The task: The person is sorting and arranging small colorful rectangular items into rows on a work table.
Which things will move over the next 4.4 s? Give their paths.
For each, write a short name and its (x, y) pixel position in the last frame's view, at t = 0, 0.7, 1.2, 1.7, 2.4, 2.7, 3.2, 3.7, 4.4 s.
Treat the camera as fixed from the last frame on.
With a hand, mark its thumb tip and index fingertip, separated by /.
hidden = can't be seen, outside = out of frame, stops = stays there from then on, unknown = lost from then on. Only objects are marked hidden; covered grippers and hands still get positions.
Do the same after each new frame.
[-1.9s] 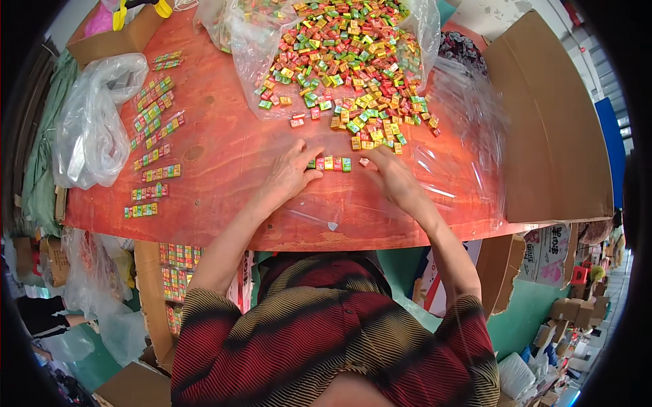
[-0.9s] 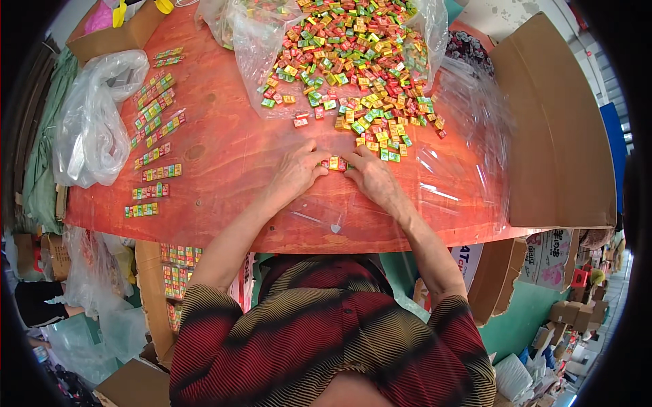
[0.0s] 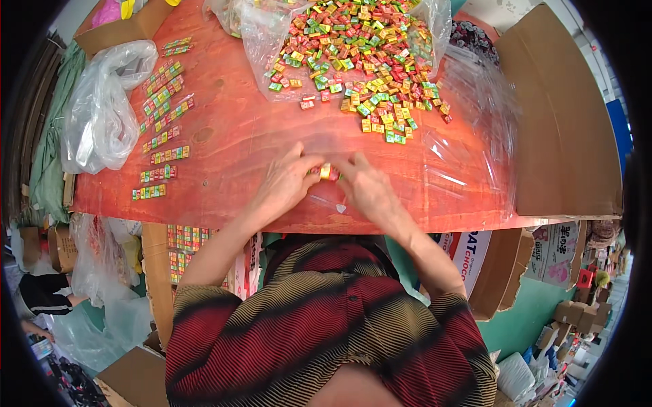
row of colorful candies: (326, 172) (309, 181) (304, 178) (275, 177) (273, 171) (245, 165) stops
clear plastic tray: (322, 195) (308, 184) (305, 178) (275, 177) (273, 171) (247, 165) stops
clear plastic tray: hidden hidden hidden hidden (379, 184) (344, 187) stops
left hand: (316, 180)/(321, 162) (293, 178)/(293, 157) (293, 170)/(294, 158) (307, 210)/(301, 169) (291, 210)/(274, 168) (275, 202)/(261, 165) (331, 120)/(326, 94) (313, 146)/(313, 126) (334, 150)/(329, 141)
right hand: (346, 184)/(336, 162) (336, 204)/(332, 187) (331, 202)/(320, 184) (354, 200)/(350, 186) (379, 206)/(380, 187) (352, 211)/(346, 194) (366, 131)/(363, 116) (384, 148)/(380, 135) (375, 150)/(372, 138)

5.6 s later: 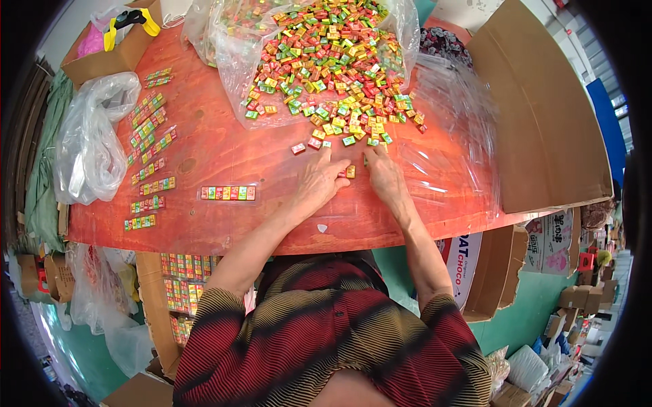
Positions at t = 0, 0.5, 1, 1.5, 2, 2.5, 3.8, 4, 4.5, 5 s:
row of colorful candies: (344, 172) (339, 173) (335, 176) (325, 174) (325, 174) (325, 174) (325, 178) (323, 206) (323, 211) (298, 221)
clear plastic tray: (328, 208) (328, 208) (328, 208) (328, 208) (328, 208) (328, 208) (328, 208) (328, 208) (324, 212) (298, 220)
left hand: (347, 184)/(348, 164) (338, 183)/(338, 168) (332, 185)/(330, 170) (310, 188)/(310, 160) (298, 155)/(304, 137) (286, 160)/(295, 144) (320, 187)/(321, 171) (319, 221)/(317, 202) (323, 237)/(315, 206) (330, 250)/(323, 209)
right hand: (375, 164)/(369, 155) (384, 152)/(385, 144) (351, 181)/(352, 172) (345, 147)/(354, 138) (351, 148)/(357, 137) (329, 160)/(328, 147) (341, 186)/(336, 168) (347, 218)/(342, 200) (340, 242)/(347, 205) (316, 259)/(326, 212)

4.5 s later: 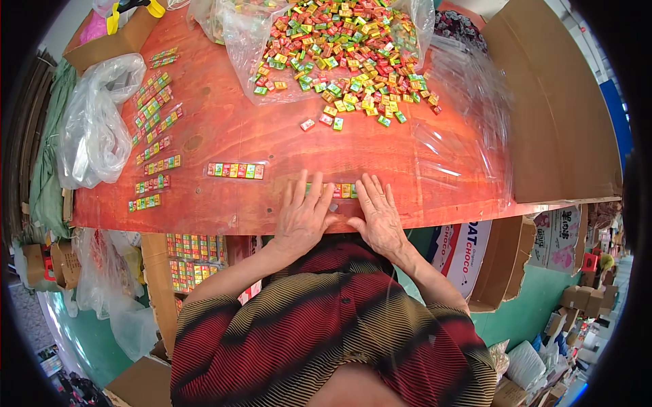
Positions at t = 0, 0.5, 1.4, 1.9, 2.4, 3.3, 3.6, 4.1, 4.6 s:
row of colorful candies: (235, 170) (235, 170) (205, 164) stops
row of colorful candies: (335, 190) (309, 200) (235, 180) (226, 188) stops
row of colorful candies: hidden hidden hidden hidden hidden (306, 151) (305, 144) (320, 140) (335, 141)
clear plastic tray: (235, 170) (235, 170) (205, 164) stops
clear plastic tray: (335, 191) (309, 200) (235, 180) (226, 188) stops
clear plastic tray: hidden hidden (365, 168) (328, 170) (331, 178) stops
left hand: (334, 218)/(326, 185) (340, 231)/(335, 188) (241, 188)/(231, 160) (351, 195)/(350, 176) (316, 138)/(316, 128) (312, 160)/(311, 137) (311, 153)/(309, 135) (319, 151)/(316, 130) (342, 153)/(342, 135)
right hand: (351, 223)/(360, 186) (326, 240)/(338, 192) (386, 176)/(391, 159) (425, 163)/(427, 160) (333, 127)/(330, 113) (339, 140)/(331, 121) (345, 140)/(339, 125) (335, 151)/(330, 131) (385, 128)/(391, 122)

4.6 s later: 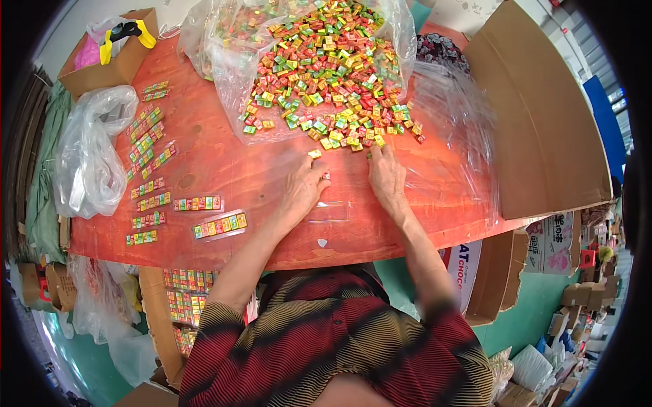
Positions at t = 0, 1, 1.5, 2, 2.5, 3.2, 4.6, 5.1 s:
row of colorful candies: (322, 176) (331, 174) (325, 180) (324, 181) (325, 180) (329, 181) (314, 212) (314, 209)
left hand: (329, 187)/(328, 170) (339, 180)/(341, 161) (325, 192)/(325, 172) (315, 192)/(318, 171) (311, 188)/(320, 169) (319, 192)/(322, 169) (310, 233)/(300, 204) (318, 242)/(307, 202)
right hand: (370, 159)/(375, 153) (360, 175)/(365, 162) (335, 191)/(334, 173) (350, 157)/(357, 150) (344, 195)/(339, 171) (365, 159)/(372, 146) (335, 245)/(340, 212) (324, 251)/(338, 203)

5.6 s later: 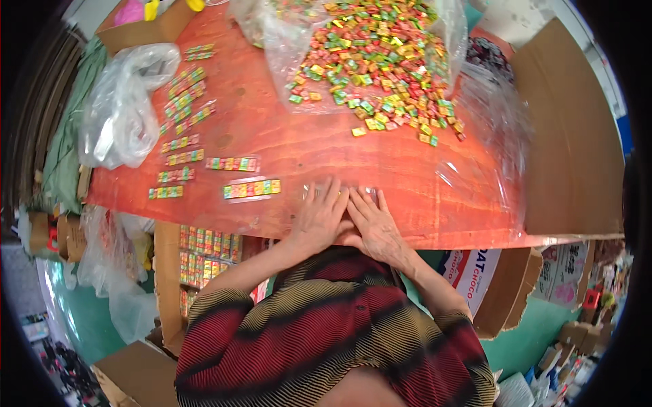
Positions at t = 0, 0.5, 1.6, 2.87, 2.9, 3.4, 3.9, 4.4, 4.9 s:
row of colorful candies: (231, 164) (228, 164) (239, 80) (231, 56) stops
row of colorful candies: (252, 189) (247, 190) (253, 88) (240, 62) stops
row of colorful candies: (338, 193) (264, 208) (249, 101) (239, 72) stops
clear plastic tray: (233, 164) (230, 163) (239, 80) (231, 56) stops
clear plastic tray: (252, 189) (247, 190) (253, 88) (240, 62) stops
clear plastic tray: (338, 193) (264, 208) (251, 101) (239, 72) stops
clear plastic tray: hidden hidden hidden (366, 194) (365, 196) (349, 194) (334, 189) (333, 194) (333, 194)
clear plastic tray: hidden hidden hidden (406, 168) (405, 168) (403, 176) (405, 187) (414, 193) (414, 193)
left hand: (349, 227)/(347, 192) (273, 219)/(259, 191) (256, 110)/(248, 88) (372, 221)/(380, 193) (370, 221)/(378, 194) (357, 214)/(361, 200) (340, 204)/(344, 194) (349, 138)/(349, 116) (338, 83)/(332, 66)
right hand: (345, 243)/(350, 198) (269, 188)/(255, 169) (281, 123)/(272, 108) (397, 191)/(402, 173) (401, 188)/(405, 171) (398, 196)/(401, 189) (402, 201)/(401, 198) (406, 143)/(404, 123) (386, 81)/(405, 71)

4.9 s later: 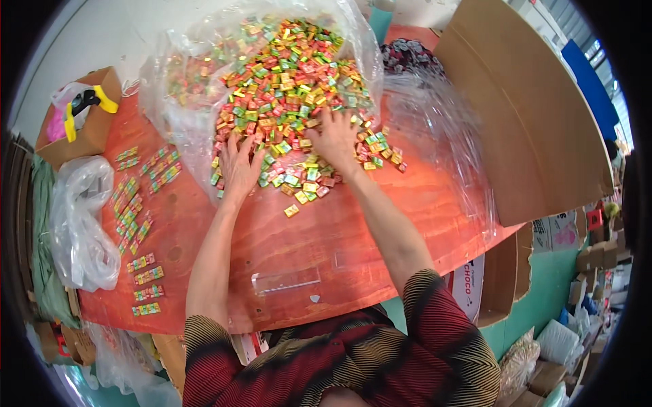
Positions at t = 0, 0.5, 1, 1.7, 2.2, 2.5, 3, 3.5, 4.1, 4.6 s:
clear plastic tray: (286, 281) (286, 281) (286, 281) (286, 281) (286, 281) (286, 281) (297, 273) (298, 264) stops
left hand: (263, 154)/(252, 136) (274, 187)/(264, 166) (290, 214)/(279, 191) (290, 217)/(279, 196) (288, 221)/(278, 200) (294, 222)/(284, 198) (315, 277)/(310, 255) (272, 232)/(271, 219) (273, 236)/(265, 229) (276, 239)/(269, 226)
right hand: (311, 132)/(327, 114) (360, 142)/(369, 123) (381, 155)/(378, 138) (415, 155)/(420, 151) (357, 165)/(364, 149) (350, 161)/(356, 148) (363, 249)/(362, 232) (303, 221)/(294, 215) (302, 214)/(310, 206) (329, 190)/(333, 183)

